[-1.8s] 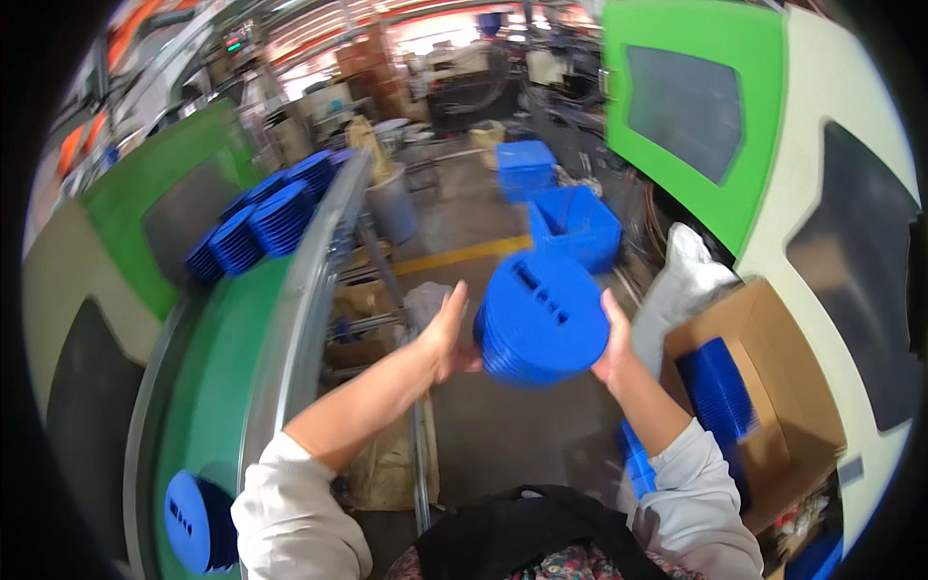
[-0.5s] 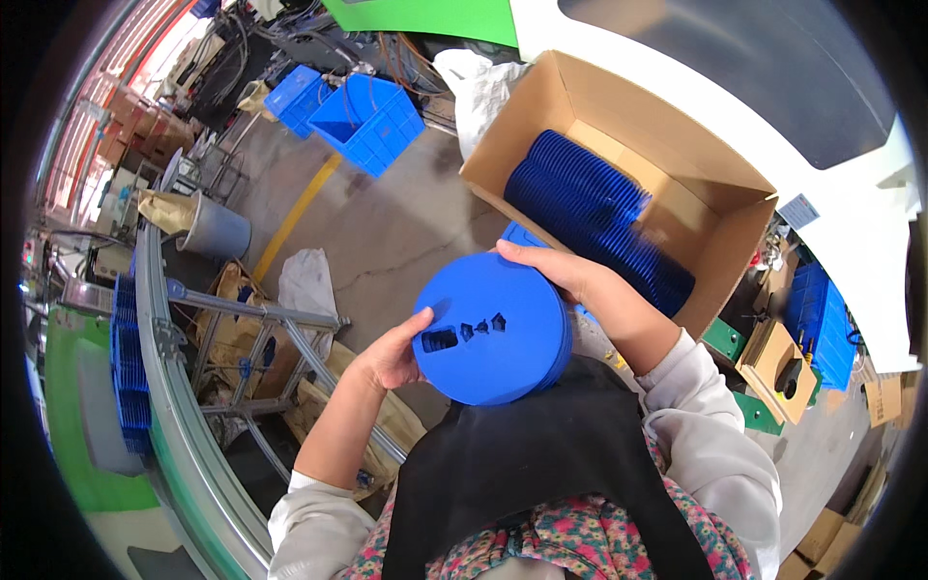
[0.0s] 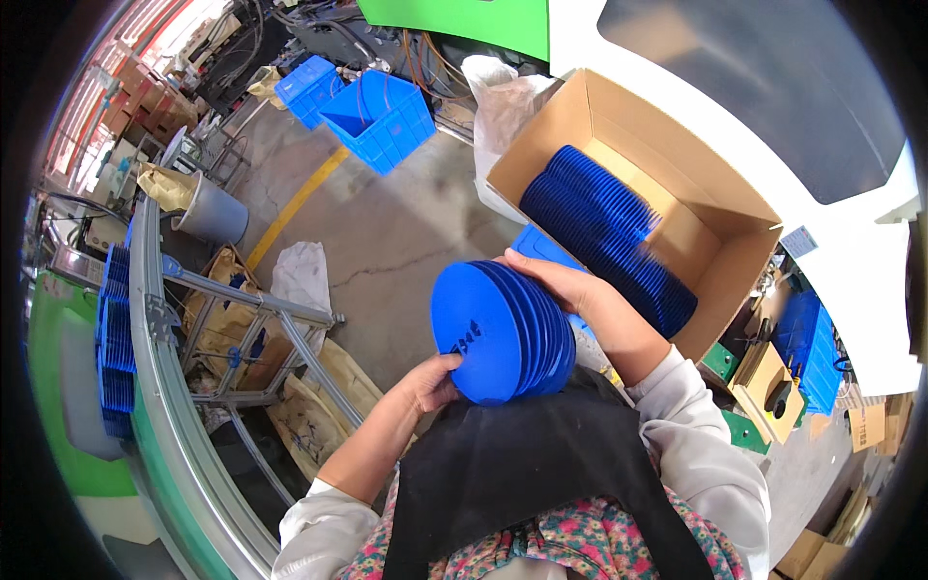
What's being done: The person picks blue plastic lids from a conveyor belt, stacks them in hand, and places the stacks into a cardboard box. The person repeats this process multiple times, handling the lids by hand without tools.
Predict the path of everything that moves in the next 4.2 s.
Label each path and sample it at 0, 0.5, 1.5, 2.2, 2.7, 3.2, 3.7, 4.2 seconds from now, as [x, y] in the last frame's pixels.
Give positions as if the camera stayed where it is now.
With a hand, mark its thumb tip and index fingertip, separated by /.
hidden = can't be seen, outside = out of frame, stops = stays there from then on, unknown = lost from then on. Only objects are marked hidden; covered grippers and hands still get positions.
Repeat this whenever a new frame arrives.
stack of blue plastic lids: [500, 331] [440, 291] [306, 333] [282, 397] [283, 396] [289, 414] [298, 412] [379, 478]
blue plastic lid: hidden hidden hidden hidden hidden [244, 335] [244, 340] [332, 313]
left hand: [473, 359]/[482, 344] [428, 317]/[407, 301] [295, 336]/[276, 305] [274, 361]/[235, 350] [281, 380]/[252, 358] [264, 394]/[262, 360] [268, 405]/[239, 372] [343, 464]/[315, 462]
right hand: [505, 246]/[480, 272] [506, 289]/[514, 250] [343, 273]/[344, 183] [327, 417]/[274, 343] [304, 341]/[279, 258] [289, 334]/[274, 248] [287, 328]/[276, 256] [353, 291]/[344, 283]

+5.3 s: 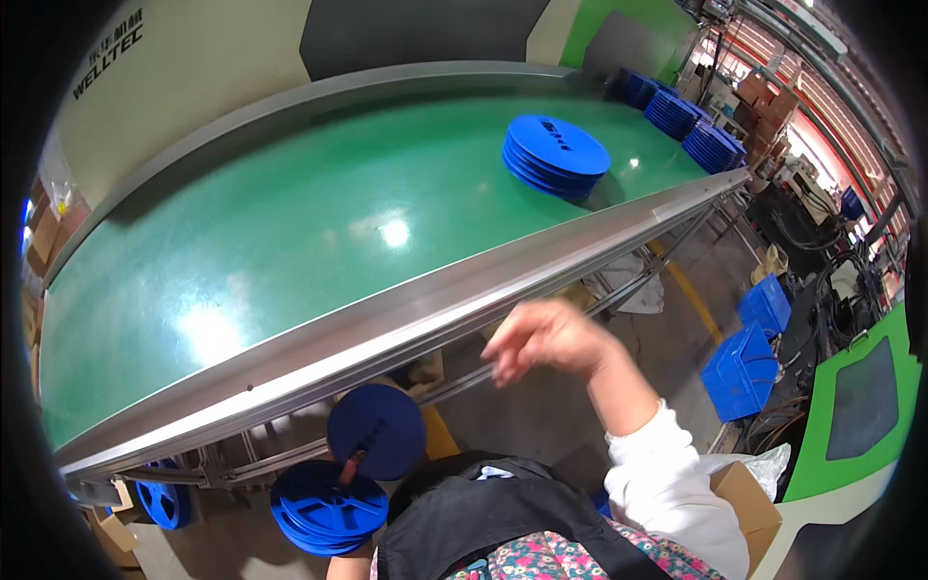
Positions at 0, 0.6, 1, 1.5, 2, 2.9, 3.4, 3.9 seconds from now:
stack of blue plastic lids: [352, 471] [395, 454] [429, 450] [497, 451] [507, 443] [672, 421] [696, 385] [708, 355]
blue plastic lid: [558, 144] [565, 141] [569, 362] [575, 435] [591, 437] hidden hidden hidden
left hand: [361, 473]/[350, 455] [403, 452]/[393, 434] [449, 426]/[443, 401] [534, 424]/[539, 386] [522, 431]/[533, 396] [695, 406]/[701, 386] [717, 375]/[723, 364] [717, 347]/[726, 354]
right hand: [519, 353]/[491, 346] [606, 145]/[615, 160] [622, 318]/[628, 321] [611, 401]/[622, 405] [620, 392]/[630, 390] [715, 438]/[750, 433] [733, 415]/[766, 413] [737, 400]/[767, 402]

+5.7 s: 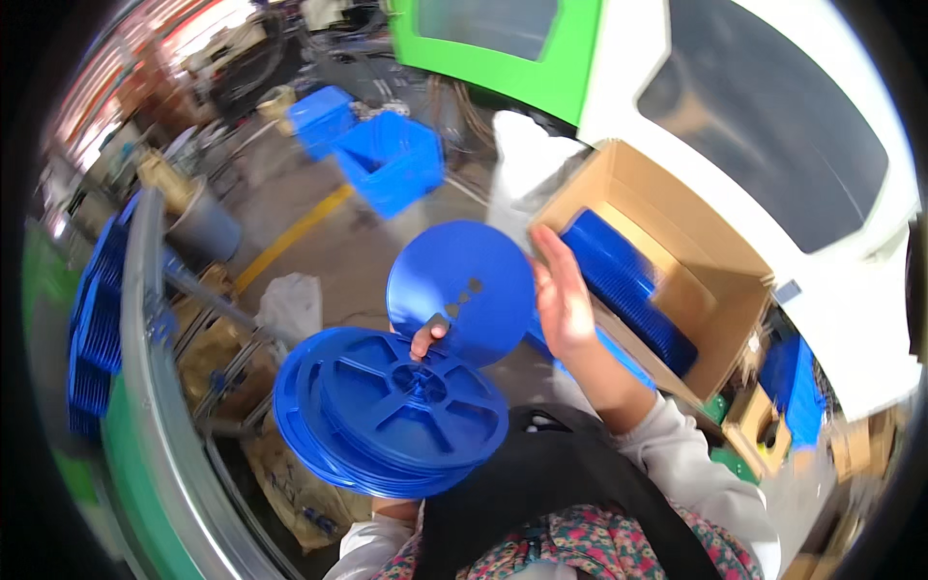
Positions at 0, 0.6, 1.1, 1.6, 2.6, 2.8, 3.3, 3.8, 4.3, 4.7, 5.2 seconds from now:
stack of blue plastic lids: [413, 377] [543, 366] [634, 334] [695, 322] [666, 314] [663, 313] [658, 310] hidden hidden hidden hidden
left hand: [417, 340]/[420, 327] [520, 363]/[516, 333] [595, 305]/[596, 308] [664, 306]/[677, 325] [617, 312]/[627, 326] [604, 304]/[616, 313] [587, 339]/[591, 339] [387, 343]/[387, 326] [76, 418]/[84, 411] [60, 388]/[70, 391] [84, 357]/[104, 368]
right hand: [570, 266]/[546, 231] [616, 347]/[587, 345] [690, 360]/[685, 330] [715, 297]/[710, 307] [690, 299]/[695, 304] [675, 319]/[680, 321] [678, 318]/[690, 313] [558, 261]/[559, 234] [346, 373]/[324, 353] [183, 316]/[167, 298] [92, 271]/[110, 296]

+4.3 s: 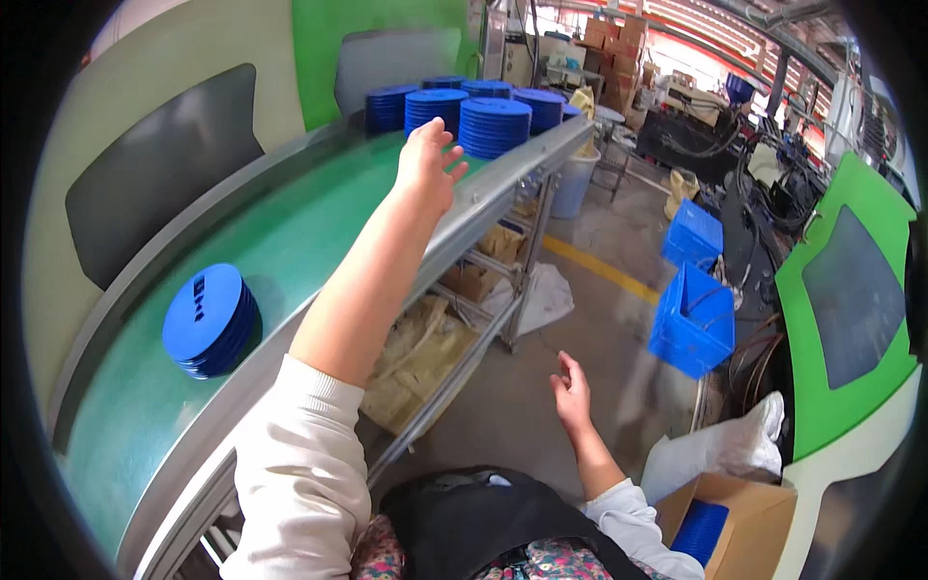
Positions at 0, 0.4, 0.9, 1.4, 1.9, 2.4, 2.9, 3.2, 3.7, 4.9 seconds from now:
stack of blue plastic lids: [494, 128] [494, 128] [484, 141] [548, 86] [567, 386] [541, 487] [598, 564] [637, 569] [724, 493] [679, 465]
left hand: [440, 119]/[439, 126] [424, 87]/[420, 98] [448, 108]/[443, 131] [524, 52]/[521, 47] [530, 342]/[527, 347] [518, 434]/[520, 458] [579, 558]/[581, 551] [618, 559]/[617, 552] [710, 510]/[714, 477] [708, 466]/[714, 432]
right hand: [552, 377]/[562, 353] [539, 210]/[544, 188] [516, 96]/[501, 120] [597, 96]/[572, 88] [613, 354]/[590, 357] [578, 448]/[559, 450] [672, 530]/[634, 535] [717, 563]/[701, 547] [723, 534]/[761, 527] [732, 492]/[775, 479]

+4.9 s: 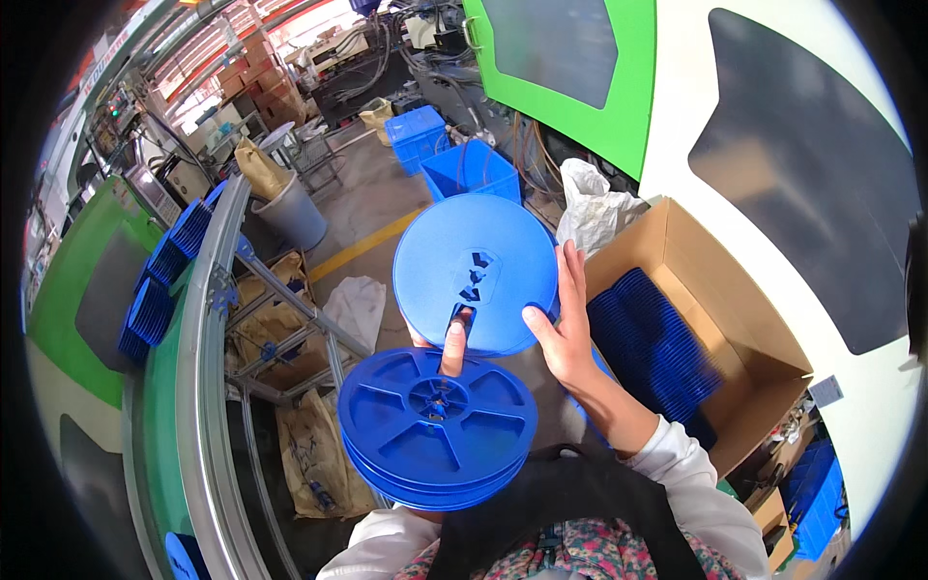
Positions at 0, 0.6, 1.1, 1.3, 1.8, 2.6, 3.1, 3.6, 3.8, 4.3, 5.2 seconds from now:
stack of blue plastic lids: [457, 345] [467, 348] [471, 358] [455, 366] [457, 366] [453, 363] [432, 373] [437, 377] [463, 399] [523, 368] [393, 440]
left hand: [467, 325]/[445, 296] [464, 323]/[413, 288] [467, 337]/[421, 292] [460, 339]/[429, 293] [462, 340]/[468, 306] [447, 338]/[461, 327] [419, 335]/[432, 326] [440, 331]/[456, 318] [473, 337]/[490, 325] [500, 348]/[513, 335] [382, 372]/[383, 349]
right hand: [530, 310]/[566, 250] [542, 322]/[593, 261] [548, 329]/[597, 274] [511, 468]/[486, 443] [533, 419]/[564, 368] [551, 334]/[597, 280] [539, 344]/[579, 289] [594, 363]/[610, 311] [625, 364]/[617, 331] [631, 359]/[630, 304] [465, 280]/[441, 266]

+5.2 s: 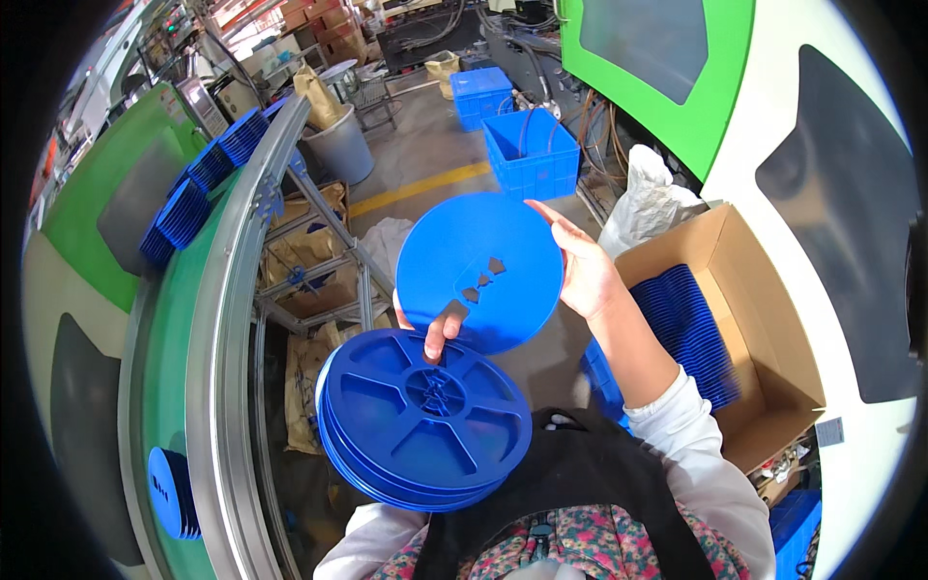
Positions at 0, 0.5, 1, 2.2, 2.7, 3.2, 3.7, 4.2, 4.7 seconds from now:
stack of blue plastic lids: [438, 380] [362, 384] [353, 380] [728, 378] [743, 434] [730, 426] [723, 426] [741, 394] hidden
left hand: [438, 303]/[443, 279] [400, 351]/[404, 331] [403, 363]/[406, 346] [649, 340]/[665, 356] [705, 421]/[715, 448] [691, 417]/[695, 450] [678, 391]/[682, 413] [549, 340]/[565, 347] [326, 460]/[318, 428]
right hand: [553, 219]/[525, 202] [474, 231]/[454, 223] [461, 246]/[441, 234] [734, 429]/[746, 397] [762, 398]/[758, 411] [742, 391]/[734, 409] [760, 409]/[752, 417] [623, 375]/[631, 350] [344, 383]/[312, 366]

